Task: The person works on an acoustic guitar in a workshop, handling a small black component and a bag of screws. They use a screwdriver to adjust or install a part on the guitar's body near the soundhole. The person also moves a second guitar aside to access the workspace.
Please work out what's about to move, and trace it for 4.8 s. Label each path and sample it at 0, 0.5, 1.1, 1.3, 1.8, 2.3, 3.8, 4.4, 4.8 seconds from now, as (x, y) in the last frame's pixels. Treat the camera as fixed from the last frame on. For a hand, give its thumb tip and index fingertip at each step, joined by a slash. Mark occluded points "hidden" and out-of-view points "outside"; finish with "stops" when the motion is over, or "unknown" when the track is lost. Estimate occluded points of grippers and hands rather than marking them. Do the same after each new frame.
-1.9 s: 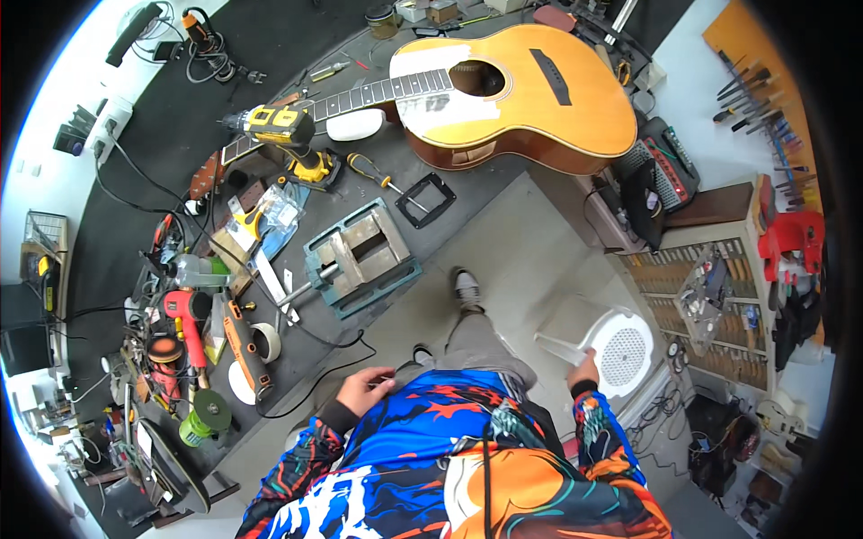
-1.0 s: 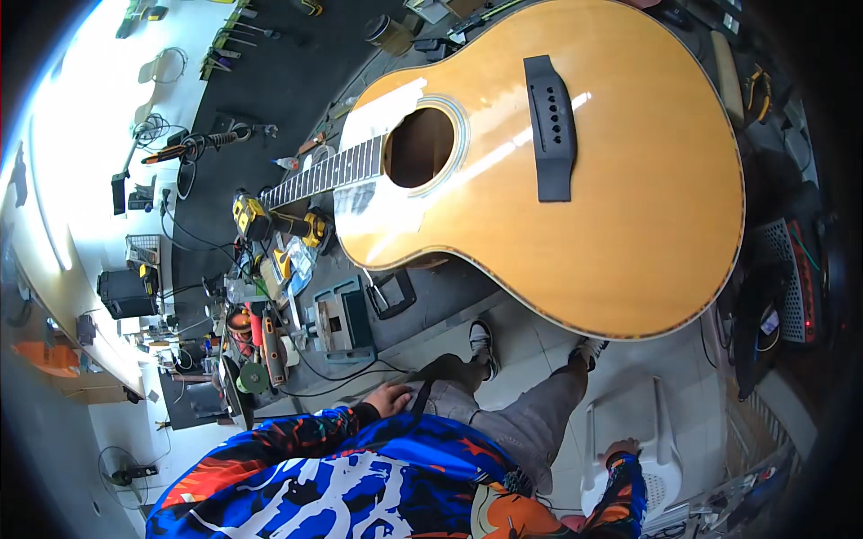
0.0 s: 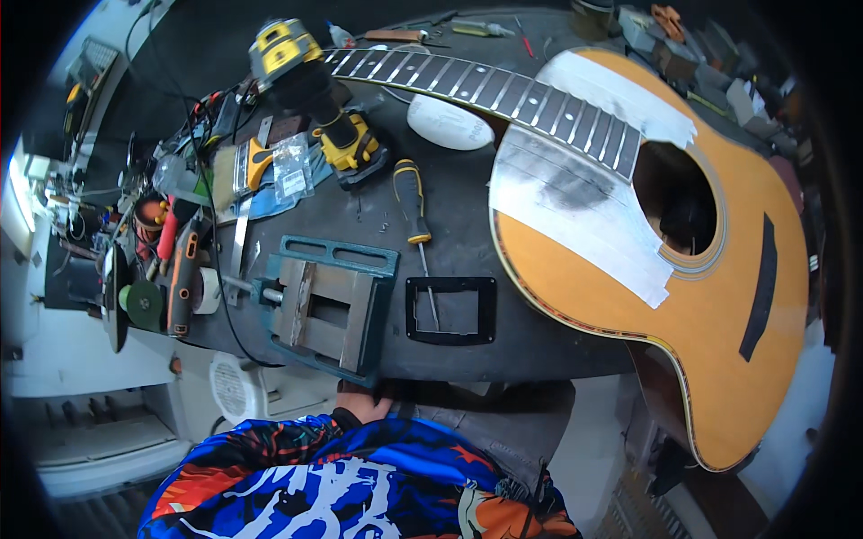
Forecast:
screwdriver with gray and orange-yellow handle: (418, 232) (418, 232) (434, 157) (436, 134) (448, 103) (445, 137) (98, 249) (217, 229) (228, 233)
left hand: (389, 396)/(382, 377) (397, 391)/(391, 375) (393, 391)/(385, 375) (396, 390)/(389, 374) (396, 390)/(390, 373) (398, 388)/(394, 372) (335, 460)/(335, 461) (248, 469)/(252, 469) (313, 504)/(318, 508)
right hand: (513, 469)/(518, 469) (530, 416)/(515, 402) (459, 203)/(459, 197) (462, 181)/(459, 175) (461, 143)/(458, 134) (460, 148)/(441, 137) (102, 261)/(84, 251) (219, 236)/(224, 228) (221, 221)/(226, 216)

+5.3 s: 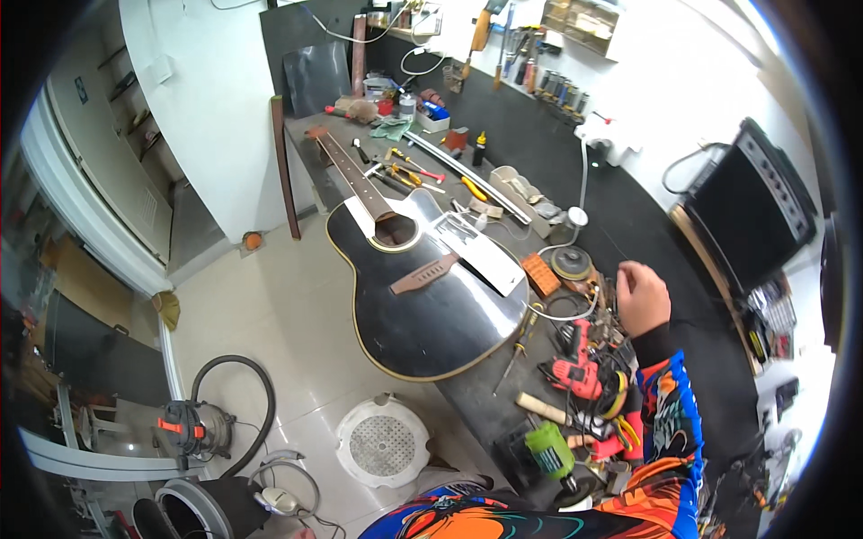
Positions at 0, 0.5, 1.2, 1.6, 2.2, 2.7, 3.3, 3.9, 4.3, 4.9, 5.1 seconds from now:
screwdriver with black and yellow handle: (403, 158) (403, 158) (403, 158) (403, 157) (377, 128) outside outside outside outside outside hidden
left hand: (312, 519)/(306, 515) (308, 506)/(303, 501) (278, 463)/(274, 460) (270, 453)/(265, 453) (262, 455)/(257, 447) outside/(359, 536) outside outside outside outside outside
right hand: (621, 275)/(621, 274) (507, 225)/(507, 225) (428, 178)/(432, 178) (410, 169)/(415, 165) (407, 127)/(399, 126) outside outside outside outside outside outside

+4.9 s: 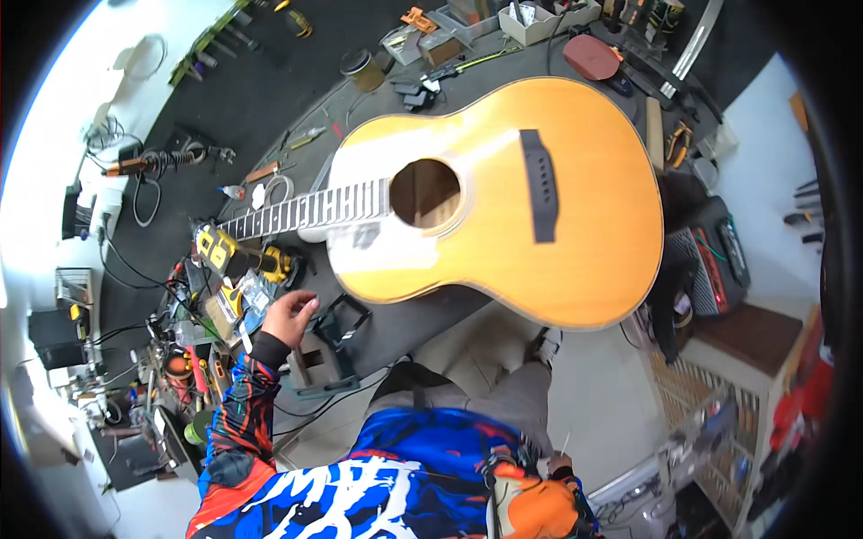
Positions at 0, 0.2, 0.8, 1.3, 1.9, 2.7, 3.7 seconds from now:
screwdriver with black and yellow handle: (561, 454) hidden hidden hidden (455, 394) (492, 367) (460, 324)
black rectangular plastic mounting frame: (343, 318) (328, 341) (324, 340) (417, 371) (415, 381) (463, 349) (424, 292)
left hand: (314, 307)/(311, 301) (314, 331)/(306, 325) (291, 345)/(294, 338) (388, 372)/(407, 362) (373, 388)/(382, 380) (311, 292)/(314, 286) (335, 341)/(330, 328)
right hand: (550, 453)/(546, 452) (542, 448)/(534, 446) (526, 423)/(519, 423) (606, 366)/(599, 365) (446, 368)/(448, 363) (480, 357)/(485, 351) (448, 299)/(455, 289)

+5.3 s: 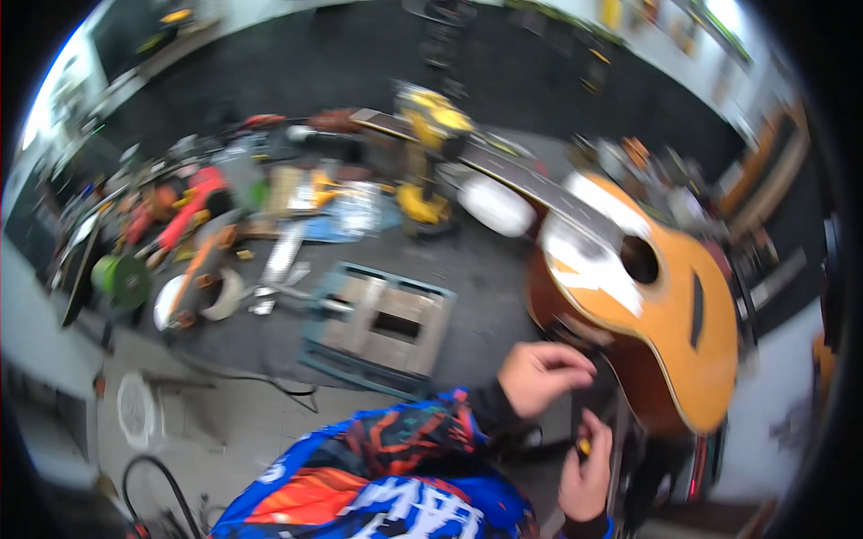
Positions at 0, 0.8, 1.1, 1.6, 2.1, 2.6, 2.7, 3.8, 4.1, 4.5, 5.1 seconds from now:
screwdriver with black and yellow handle: (584, 443) (602, 465) (605, 469) (582, 459) (583, 451) (587, 450) (588, 449) (597, 430) stops
black rectangular plastic mounting frame: (572, 337) (572, 337) (572, 337) (572, 337) (572, 337) (580, 345) (582, 346) (591, 338) stops
small metal screw: hidden (586, 401) (585, 402) (587, 395) (585, 378) (595, 378) (594, 377) (603, 344) stops
left hand: (582, 380)/(587, 374) (576, 393)/(587, 395) (576, 397)/(585, 395) (580, 400)/(588, 395) (569, 374)/(581, 357) (560, 341)/(581, 331) (561, 341)/(581, 331) (566, 333)/(593, 331) (568, 336)/(595, 335) stops
right hand: (573, 449)/(588, 420) (594, 485)/(613, 464) (597, 489)/(614, 467) (576, 467)/(591, 453) (574, 458)/(589, 445) (578, 457)/(592, 445) (578, 457)/(592, 445) (590, 437)/(605, 423) stops

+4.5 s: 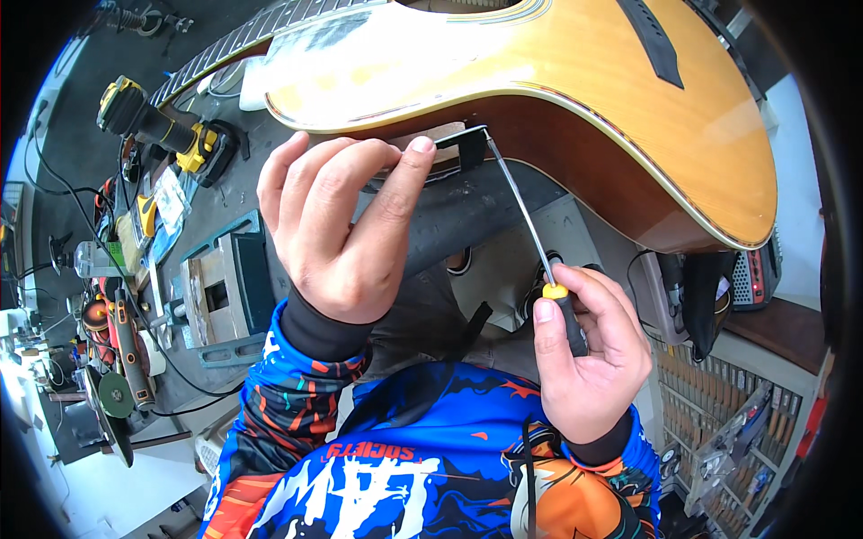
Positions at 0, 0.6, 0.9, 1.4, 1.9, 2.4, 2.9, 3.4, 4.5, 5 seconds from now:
screwdriver with black and yellow handle: (553, 287) (553, 288) (553, 290) (550, 285) (550, 279) (555, 292) (576, 333) (583, 331) (569, 334) (577, 339)
black rectangular plastic mounting frame: (442, 151) (443, 151) (446, 155) (447, 148) (445, 144) (450, 148) (470, 199) (476, 192) (447, 192) (468, 205)
small metal screw: (487, 133) (485, 135) (486, 138) (487, 134) (490, 130) (499, 140) (519, 186) (521, 192) (523, 204) (511, 206)
left hand: (394, 172)/(420, 145) (399, 174)/(424, 147) (396, 179)/(427, 153) (402, 186)/(418, 145) (399, 175)/(423, 143) (417, 179)/(428, 157) (431, 224)/(453, 202) (418, 228)/(457, 199) (416, 248)/(454, 211) (439, 248)/(452, 223)
right hand: (546, 301)/(562, 271) (544, 304)/(560, 270) (545, 305)/(562, 272) (543, 300)/(557, 266) (541, 297)/(557, 259) (547, 309)/(560, 273) (564, 351)/(581, 311) (576, 351)/(595, 322) (583, 345)/(552, 343) (559, 361)/(589, 329)

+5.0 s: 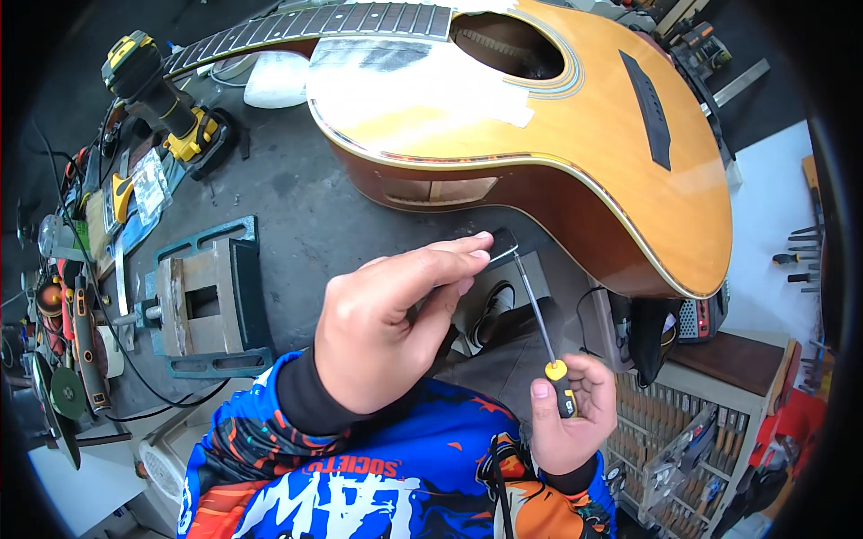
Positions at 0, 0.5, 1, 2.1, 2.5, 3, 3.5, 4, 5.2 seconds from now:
screwdriver with black and yellow handle: (554, 365) (561, 384) (559, 392) (548, 366) (545, 346) (552, 347) (560, 351) (562, 348) (539, 339)
black rectangular plastic mounting frame: (494, 251) (480, 272) (489, 270) (509, 223) (505, 202) (498, 202) (418, 227) (427, 231) hidden
small metal screw: (515, 251) (505, 266) (505, 265) (524, 231) (520, 210) hidden hidden hidden hidden
left hand: (454, 283)/(476, 264) (454, 294)/(471, 266) (462, 287)/(487, 262) (460, 251)/(503, 233) (463, 246)/(491, 200) (463, 246)/(490, 206) (474, 253)/(492, 215) (485, 258)/(500, 219) (444, 219)/(484, 152)
right hand: (538, 384)/(564, 357) (539, 397)/(580, 371) (539, 403)/(584, 381) (532, 382)/(556, 354) (535, 362)/(543, 339) (542, 370)/(550, 336) (546, 368)/(555, 341) (554, 368)/(562, 339) (528, 359)/(538, 332)

